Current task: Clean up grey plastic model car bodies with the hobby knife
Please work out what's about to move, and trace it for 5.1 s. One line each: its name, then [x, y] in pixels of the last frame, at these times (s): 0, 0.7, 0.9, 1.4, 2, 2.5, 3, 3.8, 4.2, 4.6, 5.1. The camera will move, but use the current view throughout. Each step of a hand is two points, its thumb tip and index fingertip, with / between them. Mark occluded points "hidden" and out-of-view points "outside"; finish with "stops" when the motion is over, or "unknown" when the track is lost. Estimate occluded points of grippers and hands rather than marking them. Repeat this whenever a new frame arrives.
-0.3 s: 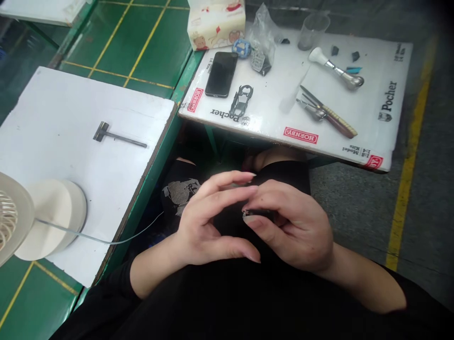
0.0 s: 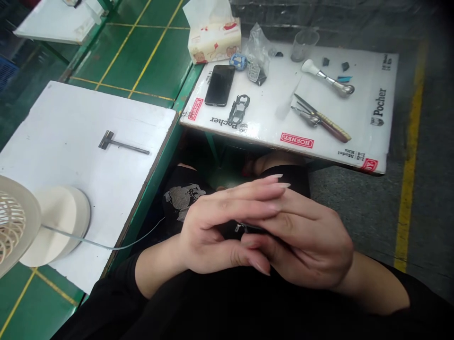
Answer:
small dark plastic model part: [251, 226] [247, 222] [246, 221] [233, 198] [224, 174] [222, 113] [236, 107] [233, 124] [232, 125] [233, 128] [231, 133]
left hand: [277, 283]/[295, 212] [289, 325]/[297, 268] [269, 269]/[271, 200] [242, 204]/[244, 192] [225, 183]/[225, 173] [225, 130]/[218, 111] [244, 119]/[238, 104] [236, 144]/[229, 122] [236, 145]/[229, 124] [234, 146]/[229, 131] [237, 145]/[236, 138]

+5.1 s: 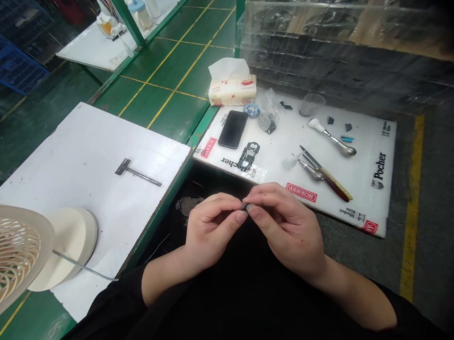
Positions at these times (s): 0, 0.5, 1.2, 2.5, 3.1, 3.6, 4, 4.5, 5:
small dark plastic model part: [245, 205] [242, 204] [236, 213] [239, 214] [240, 217] [237, 220] [236, 222] [232, 217] [232, 209]
left hand: [249, 215]/[249, 210] [242, 207]/[236, 207] [237, 216]/[231, 211] [238, 221]/[237, 210] [240, 227]/[241, 215] [236, 227]/[242, 218] [233, 228]/[233, 224] [228, 224]/[228, 223] [228, 209]/[230, 207]
right hand: [247, 206]/[241, 203] [239, 209]/[236, 202] [232, 216]/[231, 216] [235, 218]/[237, 214] [231, 224]/[237, 217] [227, 225]/[232, 220] [226, 226]/[227, 224] [223, 221]/[223, 223] [226, 225]/[229, 204]

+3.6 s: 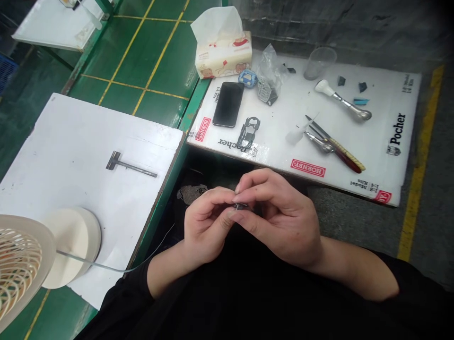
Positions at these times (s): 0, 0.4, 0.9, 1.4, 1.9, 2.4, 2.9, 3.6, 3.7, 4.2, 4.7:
small dark plastic model part: [240, 206] [239, 209] [235, 203] [234, 195] [254, 203] [255, 211] [253, 211] [265, 193] [265, 192] [274, 197] [279, 207]
left hand: [240, 214]/[245, 203] [237, 215]/[236, 211] [231, 211]/[230, 209] [229, 195]/[231, 193] [248, 207]/[257, 201] [255, 215]/[259, 207] [253, 215]/[255, 207] [259, 196]/[261, 193] [263, 194]/[264, 192] [266, 201]/[269, 198] [274, 213]/[272, 204]
right hand: [229, 213]/[234, 207] [228, 214]/[229, 212] [224, 209]/[224, 211] [228, 213]/[229, 189] [253, 215]/[252, 202] [254, 223]/[255, 209] [252, 223]/[253, 208] [259, 198]/[261, 191] [261, 197]/[262, 189] [266, 205]/[266, 186] [276, 219]/[281, 201]

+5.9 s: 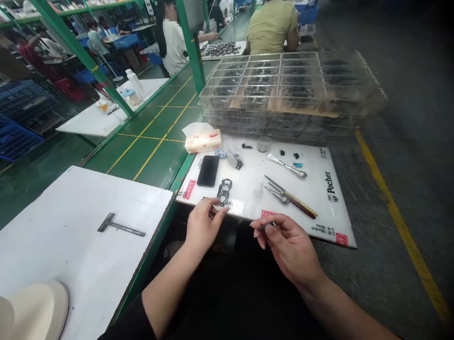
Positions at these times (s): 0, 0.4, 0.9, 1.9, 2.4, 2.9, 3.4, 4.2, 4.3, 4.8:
small dark plastic model part: [268, 225] [265, 232] [237, 243] [225, 239] [225, 244] [223, 247] [223, 246] hidden hidden hidden
grey plastic model car body: [224, 192] [224, 191] [209, 253] [203, 254] [208, 255] [212, 259] [216, 256] [221, 262] [222, 263] [217, 269]
left hand: [228, 209]/[223, 204] [226, 195]/[222, 181] [213, 263]/[218, 233] [196, 250]/[202, 237] [202, 256]/[207, 238] [207, 266]/[207, 244] [217, 268]/[215, 242] [215, 261]/[230, 251] [216, 261]/[231, 252] [210, 273]/[227, 255]
right hand: [263, 228]/[258, 228] [257, 234]/[253, 228] [234, 248]/[228, 244] [221, 244]/[224, 239] [221, 250]/[224, 244] [222, 251]/[222, 250] [230, 250]/[219, 251] [226, 248]/[231, 246] [227, 244]/[228, 238] [223, 246]/[222, 242]

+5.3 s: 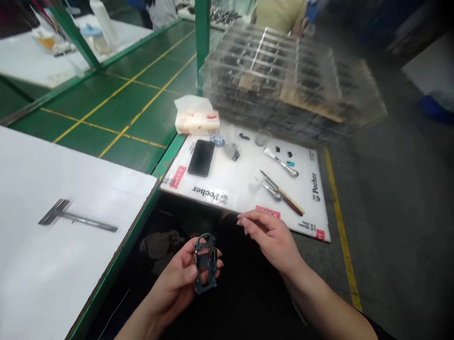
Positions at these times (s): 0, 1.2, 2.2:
grey plastic model car body: [206, 263] [214, 201] [218, 201]
silver metal-handled screwdriver: [271, 190] [271, 154] [259, 156]
left hand: [201, 268]/[209, 242] [212, 202]/[210, 192] [218, 199]/[214, 194]
right hand: [241, 218]/[237, 218] [273, 153]/[280, 147] [260, 160]/[265, 153]

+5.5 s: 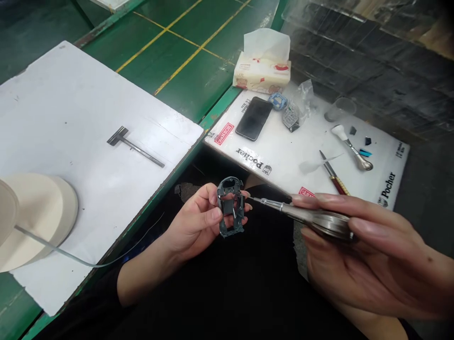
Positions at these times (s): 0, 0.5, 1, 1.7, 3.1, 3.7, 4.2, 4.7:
grey plastic model car body: [231, 206] [233, 205] [235, 205] [235, 201] [239, 209] stops
silver metal-handled screwdriver: hidden [299, 211] [300, 213] [285, 207] [277, 211] stops
left hand: [229, 211]/[217, 202] [231, 210]/[220, 200] [233, 210]/[234, 183] [239, 215]/[238, 183] [237, 218]/[240, 191] [236, 217]/[240, 193] [239, 217]/[243, 195] [239, 217]/[244, 195]

